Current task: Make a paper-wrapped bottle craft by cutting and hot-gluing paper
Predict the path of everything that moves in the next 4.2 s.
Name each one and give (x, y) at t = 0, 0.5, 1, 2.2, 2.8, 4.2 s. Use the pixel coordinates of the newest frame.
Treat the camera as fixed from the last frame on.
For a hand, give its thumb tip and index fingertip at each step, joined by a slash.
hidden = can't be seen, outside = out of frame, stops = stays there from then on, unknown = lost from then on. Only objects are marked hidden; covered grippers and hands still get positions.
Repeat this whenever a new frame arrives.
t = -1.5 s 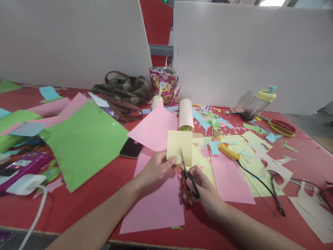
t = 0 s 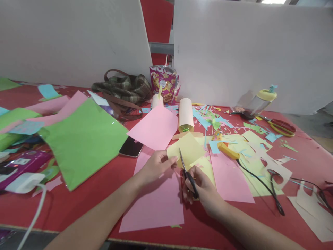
small yellow paper piece: (185, 150) (185, 152) (185, 154) (183, 155) stops
left hand: (178, 158)/(175, 166) (174, 153)/(173, 162) (178, 158)/(179, 163) (180, 161)/(176, 169) (175, 157)/(172, 166) (173, 153)/(169, 162)

